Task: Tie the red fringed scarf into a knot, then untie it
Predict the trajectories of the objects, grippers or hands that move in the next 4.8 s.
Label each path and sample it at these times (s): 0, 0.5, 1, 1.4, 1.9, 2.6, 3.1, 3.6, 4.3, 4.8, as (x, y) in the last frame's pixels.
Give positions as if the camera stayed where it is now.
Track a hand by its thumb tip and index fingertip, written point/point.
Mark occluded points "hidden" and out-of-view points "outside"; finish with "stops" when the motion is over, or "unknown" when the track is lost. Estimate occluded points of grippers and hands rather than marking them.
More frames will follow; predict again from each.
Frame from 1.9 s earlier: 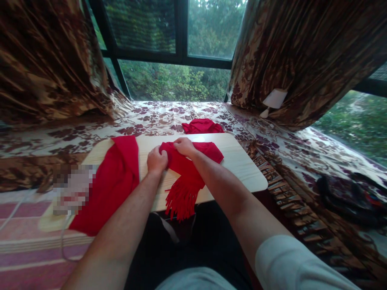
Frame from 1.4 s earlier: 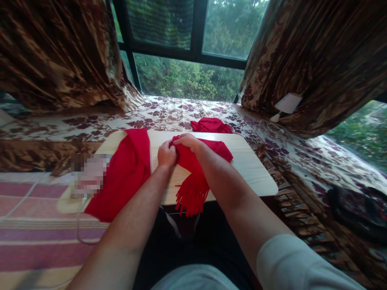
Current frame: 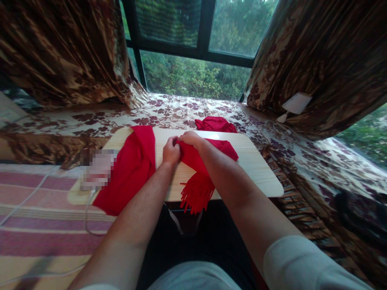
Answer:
left hand: (177, 144)/(178, 137) (180, 143)/(177, 138) (174, 144)/(174, 138) (192, 150)/(190, 142) (190, 151)/(187, 139) (179, 148)/(178, 144) (178, 150)/(178, 145) (179, 150)/(179, 144) (153, 140)/(153, 135) (174, 154)/(172, 150)
right hand: (178, 139)/(181, 141) (183, 135)/(181, 135) (209, 135)/(208, 131) (220, 150)/(223, 142) (231, 147)/(234, 146) (230, 151)/(231, 151) (232, 152)/(232, 153) (232, 152)/(232, 153) (253, 147)/(246, 147) (239, 158)/(237, 157)

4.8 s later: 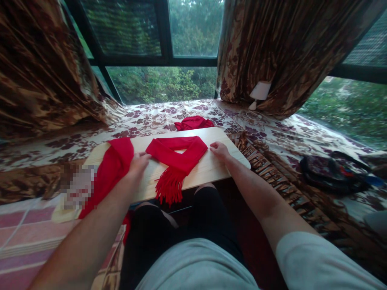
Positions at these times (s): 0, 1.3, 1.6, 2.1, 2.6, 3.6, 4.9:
left hand: (152, 157)/(150, 155) (180, 181)/(173, 168) stops
right hand: (212, 148)/(210, 147) (178, 172)/(175, 162) (178, 170)/(175, 162) (179, 169)/(176, 162) (197, 138)/(194, 139) (196, 139)/(197, 141) (192, 148)/(186, 147)

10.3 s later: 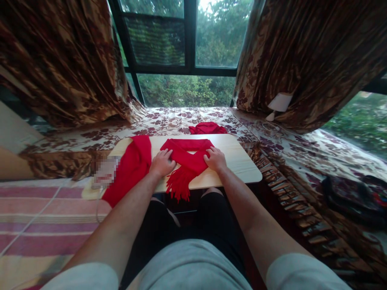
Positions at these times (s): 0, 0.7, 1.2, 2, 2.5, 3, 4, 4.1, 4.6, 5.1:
right hand: (205, 155)/(206, 151) (205, 155)/(206, 150) (205, 155)/(206, 151) (205, 155)/(206, 150) (197, 158)/(197, 155) (195, 163)/(195, 161) (196, 162)/(197, 162) (196, 161)/(197, 162) (196, 162)/(197, 162) (211, 156)/(207, 155)

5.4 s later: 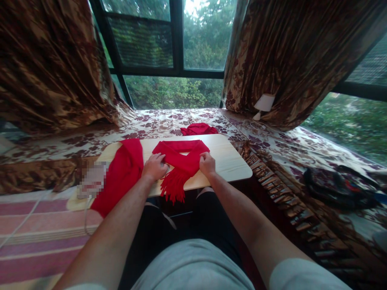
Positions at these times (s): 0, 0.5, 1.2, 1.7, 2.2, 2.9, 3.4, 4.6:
left hand: (165, 164)/(165, 155) (165, 164)/(165, 155) (166, 163)/(165, 155) (166, 163)/(165, 155) (166, 163)/(165, 155) (180, 170)/(180, 168) (183, 168)/(178, 168) (181, 168)/(182, 167)
right hand: (203, 157)/(199, 156) (201, 158)/(198, 158) (200, 158)/(197, 158) (198, 160)/(195, 160) (197, 164)/(193, 163) (197, 165)/(193, 163) (196, 165)/(193, 163) (197, 167)/(190, 161)

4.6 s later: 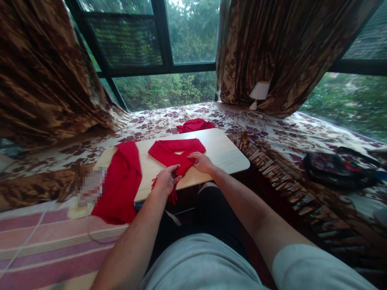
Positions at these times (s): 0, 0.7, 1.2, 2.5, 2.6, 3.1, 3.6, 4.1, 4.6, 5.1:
red fringed scarf: (179, 160) (181, 159) (178, 156) (177, 157) (177, 157) (178, 155) (177, 147) (178, 148) (180, 145) (181, 145)
left hand: (177, 166)/(179, 165) (178, 165)/(177, 166) (164, 164)/(163, 167) (183, 177)/(180, 160) (180, 176)/(178, 161) (164, 168)/(162, 164) (158, 165)/(153, 164) (167, 168)/(162, 161) (163, 166)/(159, 162) (164, 166)/(160, 162)
right hand: (194, 163)/(187, 159) (198, 155)/(193, 154) (206, 152)/(203, 148) (186, 169)/(178, 158) (186, 168)/(178, 158) (193, 155)/(190, 150) (201, 154)/(199, 144) (195, 160)/(189, 153) (219, 131)/(220, 125) (214, 145)/(216, 136)

